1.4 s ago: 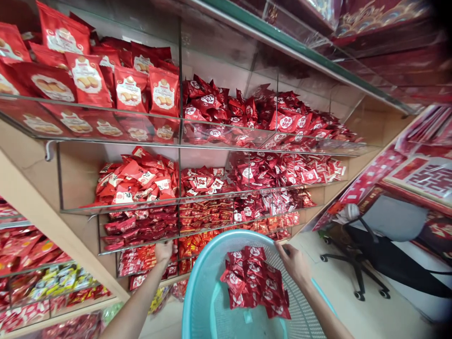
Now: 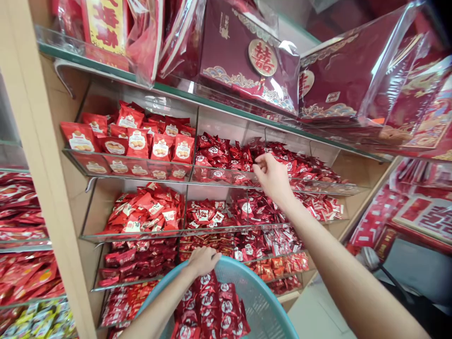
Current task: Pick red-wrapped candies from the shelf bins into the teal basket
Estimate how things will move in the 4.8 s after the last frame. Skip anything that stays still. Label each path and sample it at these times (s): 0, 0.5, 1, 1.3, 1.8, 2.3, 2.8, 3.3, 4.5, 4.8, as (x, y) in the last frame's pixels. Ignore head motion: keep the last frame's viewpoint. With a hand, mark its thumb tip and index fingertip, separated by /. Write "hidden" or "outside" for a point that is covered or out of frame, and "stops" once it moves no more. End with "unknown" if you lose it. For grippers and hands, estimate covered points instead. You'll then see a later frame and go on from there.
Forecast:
teal plastic basket: (215, 315) (224, 335) outside outside outside (213, 326) (212, 325) stops
red candy packet with round white logo: hidden hidden (245, 226) (227, 280) (220, 288) (218, 283) stops
red candy packet with round white logo: hidden hidden hidden hidden hidden hidden hidden hidden (251, 155) (239, 224)
left hand: (222, 252)/(216, 262) (221, 252)/(215, 262) (220, 255)/(214, 265) (218, 254)/(213, 263) (216, 254)/(211, 263) (215, 251)/(209, 262) (214, 253)/(209, 263) (215, 254)/(210, 264) (215, 251)/(210, 261) (212, 250)/(207, 260)
right hand: (254, 166)/(254, 164) (247, 170)/(252, 168) (259, 221)/(266, 218) (235, 273)/(239, 274) (229, 279)/(234, 284) (252, 172)/(253, 171) (232, 179)/(239, 173) (232, 181)/(237, 173) (253, 155)/(254, 161) (244, 225)/(242, 232)

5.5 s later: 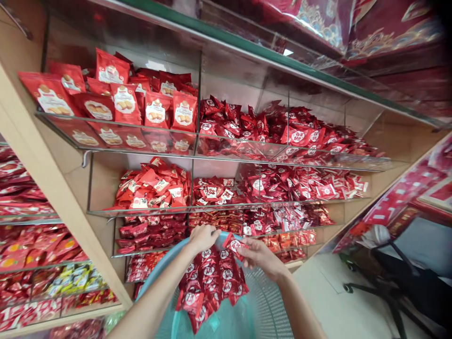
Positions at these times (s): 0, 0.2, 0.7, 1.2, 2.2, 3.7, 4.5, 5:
teal plastic basket: (219, 299) (219, 299) (220, 297) (220, 295) (218, 278) (218, 287) (212, 282) (210, 276)
red candy packet with round white logo: (234, 246) (231, 264) (230, 271) (227, 271) (214, 264) stops
left hand: (221, 229)/(216, 237) (221, 229)/(215, 237) (223, 231)/(218, 238) (222, 232)/(217, 237) (220, 227)/(217, 234) (211, 228)/(208, 236) (208, 226)/(205, 232) (206, 224)/(203, 231)
right hand: (238, 249)/(237, 250) (234, 264)/(239, 269) (231, 267)/(238, 273) (229, 267)/(238, 270) (239, 234)/(250, 246) (229, 187)/(228, 179) (232, 188)/(230, 183) (244, 132)/(234, 120)

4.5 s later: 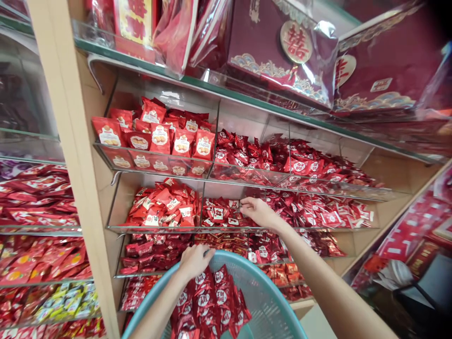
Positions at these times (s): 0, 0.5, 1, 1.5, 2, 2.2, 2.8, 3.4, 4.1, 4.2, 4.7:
teal plastic basket: (218, 314) (216, 306) (215, 310) (213, 303) (215, 319) (212, 325) (212, 338) outside outside stops
red candy packet with round white logo: hidden hidden (238, 154) (243, 144) (231, 229) (222, 262) (220, 273) stops
bright red candy packet with white logo: (185, 335) (185, 335) (185, 335) (185, 335) (185, 335) (185, 335) (185, 335) (185, 335) (193, 325) (194, 323) (201, 314)
right hand: (241, 210)/(238, 205) (254, 162)/(246, 151) (240, 157)/(235, 151) (249, 143)/(246, 140) (240, 234)/(235, 227) (230, 262)/(225, 259) (226, 270)/(226, 268) (227, 266)/(226, 263) outside/(182, 330) (187, 337)/(183, 321) (201, 310)/(200, 318)

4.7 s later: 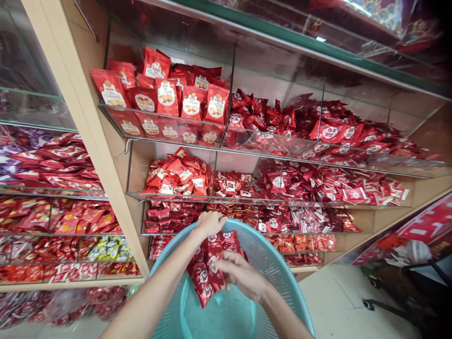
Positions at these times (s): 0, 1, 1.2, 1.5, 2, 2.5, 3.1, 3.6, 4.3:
teal plastic basket: (230, 290) (232, 294) (233, 294) (231, 294) (230, 295) (230, 294) (231, 285) (228, 270) (225, 268)
bright red candy packet with white logo: (214, 266) (210, 281) (205, 292) (213, 277) (226, 253) (214, 268) hidden hidden hidden
right hand: (214, 264)/(213, 270) (208, 293)/(212, 294) (206, 305)/(217, 305) (215, 281)/(220, 287) (235, 249)/(240, 264) (223, 262)/(227, 272) (208, 240)/(212, 249) (264, 140)/(267, 152) (249, 125)/(258, 117)

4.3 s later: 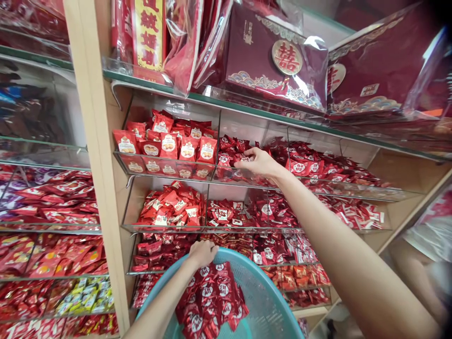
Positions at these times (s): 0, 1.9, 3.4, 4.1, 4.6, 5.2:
teal plastic basket: (220, 311) (224, 326) (222, 315) (215, 302) (217, 305) (220, 326)
red candy packet with round white logo: (246, 159) (229, 278) hidden hidden hidden hidden
red candy packet with round white logo: hidden hidden hidden (250, 159) (256, 151) (212, 285)
right hand: (235, 164)/(243, 157) (238, 286)/(241, 290) unknown

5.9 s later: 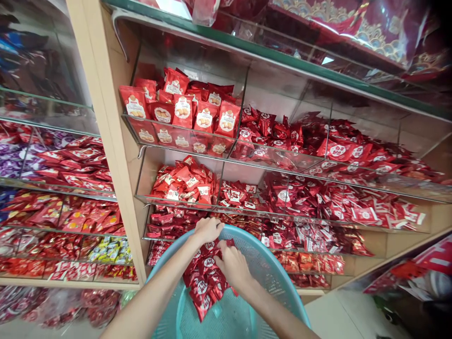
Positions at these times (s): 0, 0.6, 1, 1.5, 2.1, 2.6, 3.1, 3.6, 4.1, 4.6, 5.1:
teal plastic basket: (227, 295) (229, 295) (228, 295) (229, 294) (228, 297) (230, 297) (228, 286) (225, 277) (228, 282) (227, 288) (227, 292)
red candy packet with round white logo: hidden hidden hidden hidden hidden hidden (245, 132) (245, 132) (252, 118) (241, 236) (235, 243)
right hand: (220, 256)/(219, 250) (207, 275)/(205, 264) (211, 271)/(208, 261) (214, 271)/(210, 258) (215, 270)/(209, 263) (211, 272)/(208, 254) (256, 198)/(253, 188) (247, 132)/(250, 147) (258, 126)/(261, 132) (264, 243)/(258, 240) (246, 247)/(249, 254)

